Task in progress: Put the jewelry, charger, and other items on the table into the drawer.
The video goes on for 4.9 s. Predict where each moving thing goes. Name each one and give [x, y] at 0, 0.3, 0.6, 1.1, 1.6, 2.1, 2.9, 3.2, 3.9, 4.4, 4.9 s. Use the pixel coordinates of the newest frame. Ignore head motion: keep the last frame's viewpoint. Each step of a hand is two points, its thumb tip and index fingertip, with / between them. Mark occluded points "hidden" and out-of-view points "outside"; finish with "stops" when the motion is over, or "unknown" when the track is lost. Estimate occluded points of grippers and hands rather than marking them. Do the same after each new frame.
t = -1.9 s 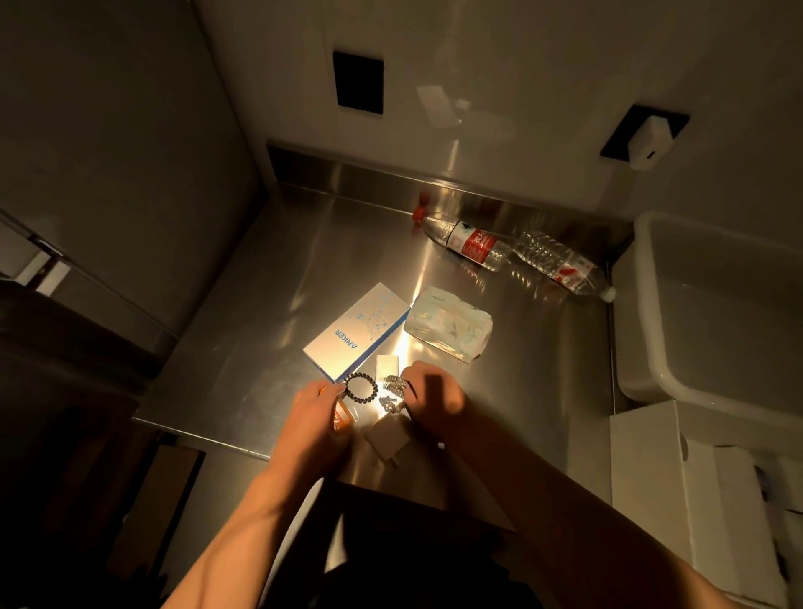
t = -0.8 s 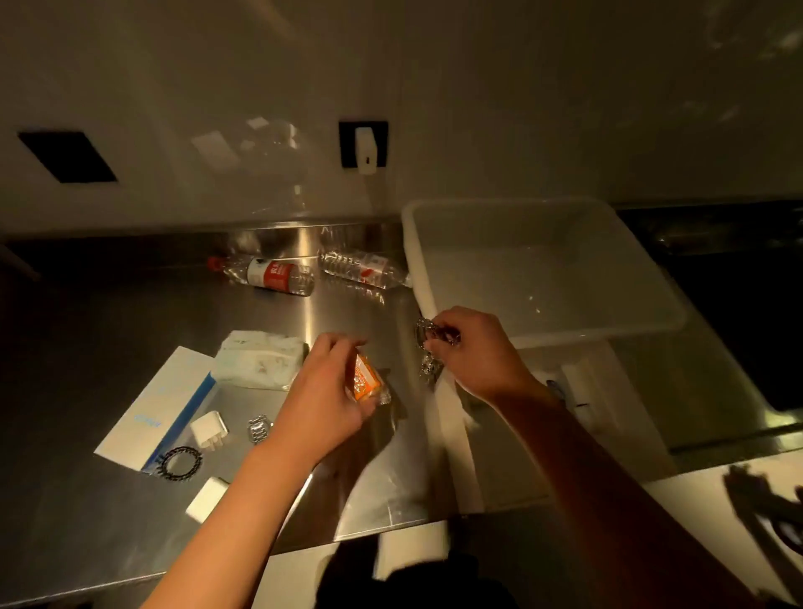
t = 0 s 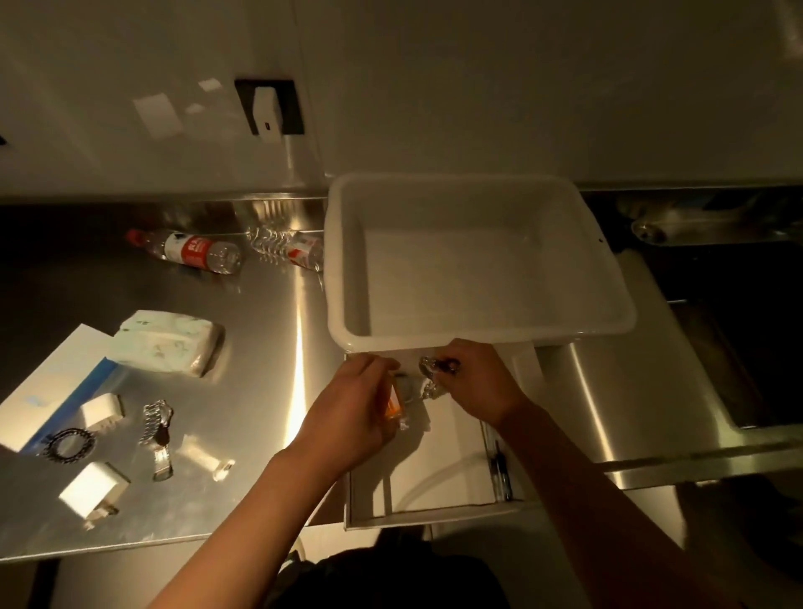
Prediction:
small orange packet: [393, 404] [406, 421] [413, 427] [417, 440] [428, 440] [424, 436] [410, 418] [401, 424] stops
silver chain jewelry: [432, 375] [432, 386] stops
left hand: [399, 426]/[400, 363] [403, 437]/[411, 382] [410, 437]/[417, 383] [417, 442]/[418, 410] [437, 438]/[419, 407] [409, 445]/[438, 431] [403, 444]/[417, 407] [396, 416]/[406, 386] [124, 449]/[124, 409] [66, 474]/[56, 446] [53, 472]/[42, 470]
right hand: [438, 374]/[432, 363] [440, 387]/[434, 379] [467, 401]/[447, 390] [454, 436]/[424, 429] [459, 433]/[435, 421] [446, 461]/[434, 455] [444, 442]/[421, 414] [402, 418]/[402, 389] [174, 432]/[162, 402] [122, 453]/[133, 409] [136, 415]/[142, 418]

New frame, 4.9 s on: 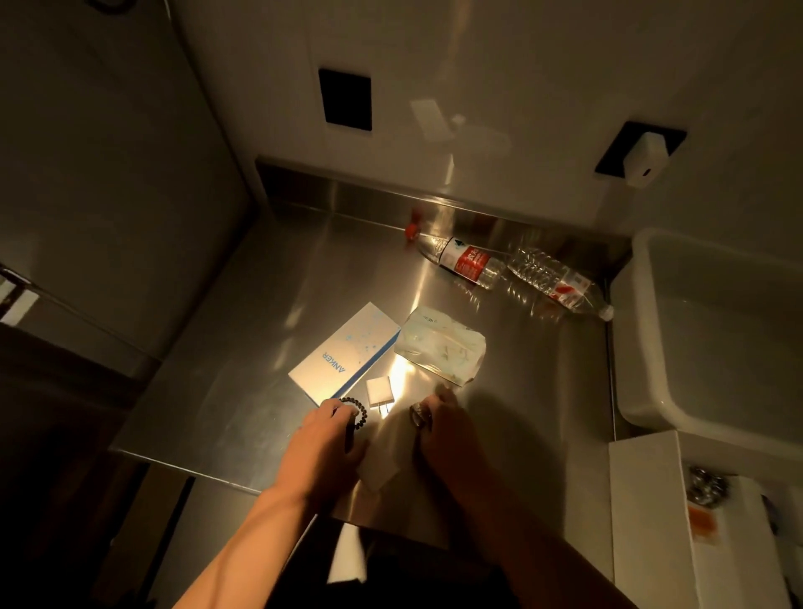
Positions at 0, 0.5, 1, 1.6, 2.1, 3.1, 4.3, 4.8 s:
metal wristwatch: [420, 416] [453, 408] [621, 437] [781, 538] [756, 558] [721, 529] stops
left hand: [362, 441]/[355, 435] [455, 437]/[461, 382] [620, 439]/[623, 426] outside [765, 547]/[782, 546] [779, 547]/[786, 545] [523, 438]/[537, 416] [355, 440]/[364, 417]
right hand: [424, 409]/[424, 413] [472, 392]/[466, 390] [680, 432]/[666, 419] [792, 556]/[781, 557] [765, 581]/[770, 583] [749, 552]/[732, 539] [634, 441]/[615, 437] [488, 468]/[469, 460]

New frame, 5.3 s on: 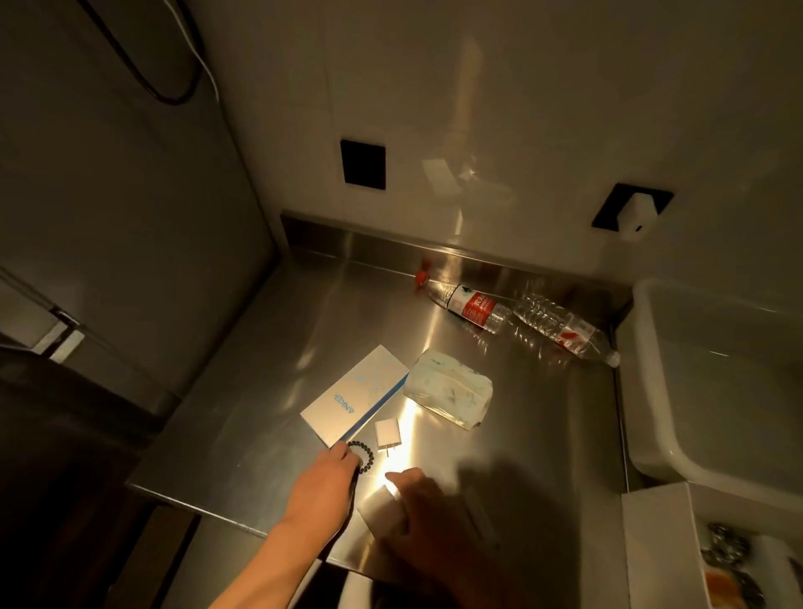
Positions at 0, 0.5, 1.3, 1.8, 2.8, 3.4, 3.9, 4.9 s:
black coiled bracelet: [359, 457] [358, 461] [454, 465] [677, 513] hidden outside outside outside
small white wrapped packet: [479, 517] [479, 517] [509, 499] [774, 560] outside outside outside outside
left hand: [349, 473]/[364, 460] [358, 473]/[354, 478] [454, 472]/[457, 474] [704, 543]/[708, 540] outside outside outside outside
right hand: [377, 532]/[388, 467] [369, 524]/[386, 466] [514, 521]/[505, 488] [763, 557]/[762, 542] outside outside outside outside/[716, 598]

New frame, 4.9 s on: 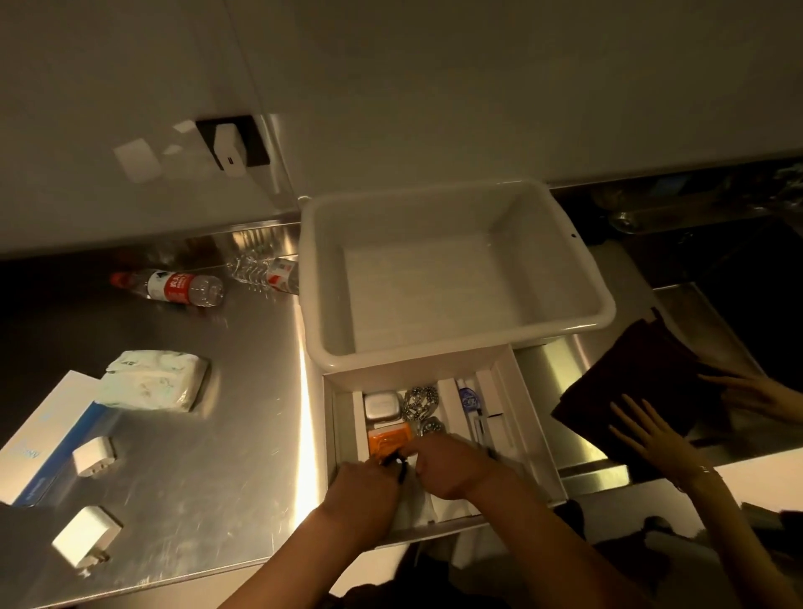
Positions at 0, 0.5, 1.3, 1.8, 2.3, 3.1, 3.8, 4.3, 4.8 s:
large white charger: [87, 536] [87, 536] [87, 536] [80, 535] [73, 534] [53, 533] [232, 427] [390, 482] [410, 486]
small white charger: [93, 456] [93, 456] [93, 456] [93, 456] [75, 461] [111, 456] [300, 393] [440, 457] [438, 478]
left hand: [392, 489]/[397, 459] [410, 486]/[396, 477] [229, 434]/[245, 403] [72, 521]/[65, 484] [47, 567]/[54, 524] [42, 562]/[38, 535] [228, 460]/[223, 410] [405, 510]/[402, 445] [412, 507]/[400, 467]
right hand: [419, 465]/[397, 451] [405, 468]/[382, 448] [273, 418]/[262, 386] [121, 494]/[109, 456] [9, 493]/[60, 448] [96, 473]/[96, 447] [297, 414]/[297, 371] [442, 480]/[429, 445] [447, 497]/[430, 462]

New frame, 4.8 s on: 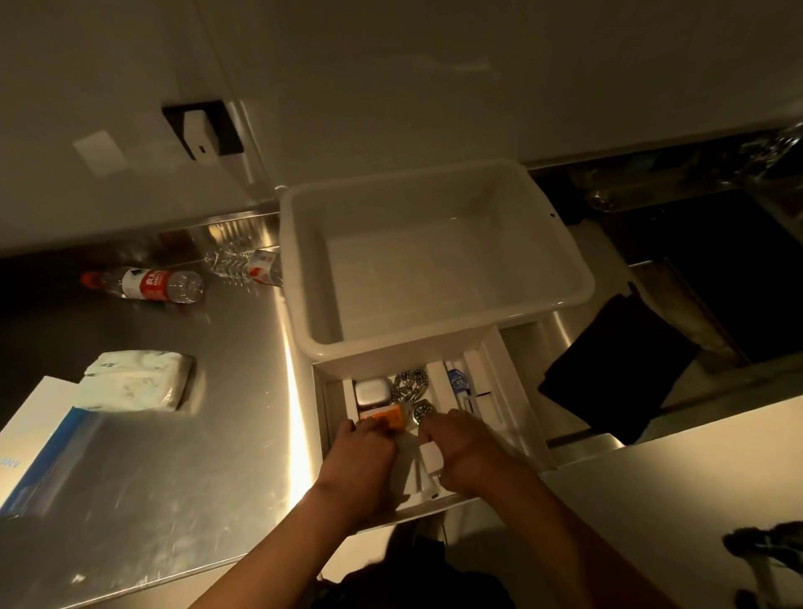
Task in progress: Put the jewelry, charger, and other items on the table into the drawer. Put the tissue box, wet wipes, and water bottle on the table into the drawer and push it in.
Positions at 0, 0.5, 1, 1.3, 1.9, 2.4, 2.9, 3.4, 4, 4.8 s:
large white charger: [404, 467] [401, 479] [383, 491] stops
small white charger: [432, 457] [427, 467] [414, 477] stops
white and blue Anker box: [35, 439] [35, 439] [35, 439] [35, 439] [35, 439] [40, 426] [43, 431] [52, 442] [72, 457] [137, 352]
pale green wipes pack: [134, 380] [134, 380] [134, 380] [134, 380] [134, 380] [118, 382] [141, 377] [162, 392] [181, 402] [238, 353]
left hand: [407, 487]/[394, 449] [382, 472]/[388, 452] [362, 430]/[369, 414] [225, 429]/[234, 408] [15, 471]/outside [23, 476]/outside [18, 480]/outside [27, 495]/[2, 473] [60, 512]/[26, 486] [122, 418]/[76, 360]
right hand: [441, 475]/[422, 443] [438, 495]/[419, 450] [375, 427]/[365, 403] [266, 428]/[253, 406] [131, 444]/[128, 420] [77, 415]/[98, 378] [110, 405]/[125, 347] [140, 421]/[157, 379] [155, 434]/[178, 383] [224, 403]/[219, 321]

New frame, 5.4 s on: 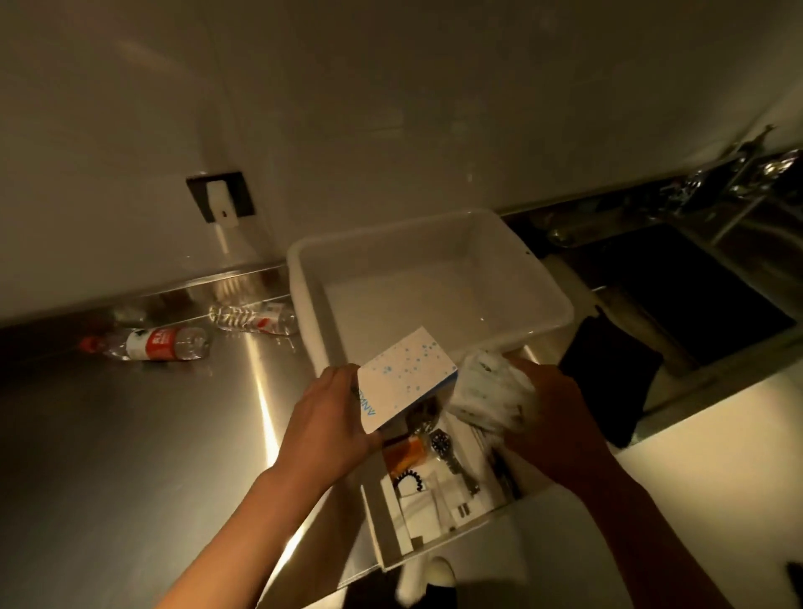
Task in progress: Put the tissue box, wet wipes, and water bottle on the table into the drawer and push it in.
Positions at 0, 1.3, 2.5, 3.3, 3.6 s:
white and blue Anker box: [400, 379] [432, 415] [436, 404] [436, 404] hidden
pale green wipes pack: [492, 393] [429, 490] hidden hidden hidden
left hand: [389, 434]/[369, 374] [372, 455]/[390, 425] [172, 447]/[178, 422] [141, 439]/[133, 413] [138, 386]/[140, 363]
right hand: [495, 424]/[508, 373] [448, 501]/[416, 449] [262, 427]/[250, 388] [250, 386]/[232, 352] [250, 352]/[242, 321]

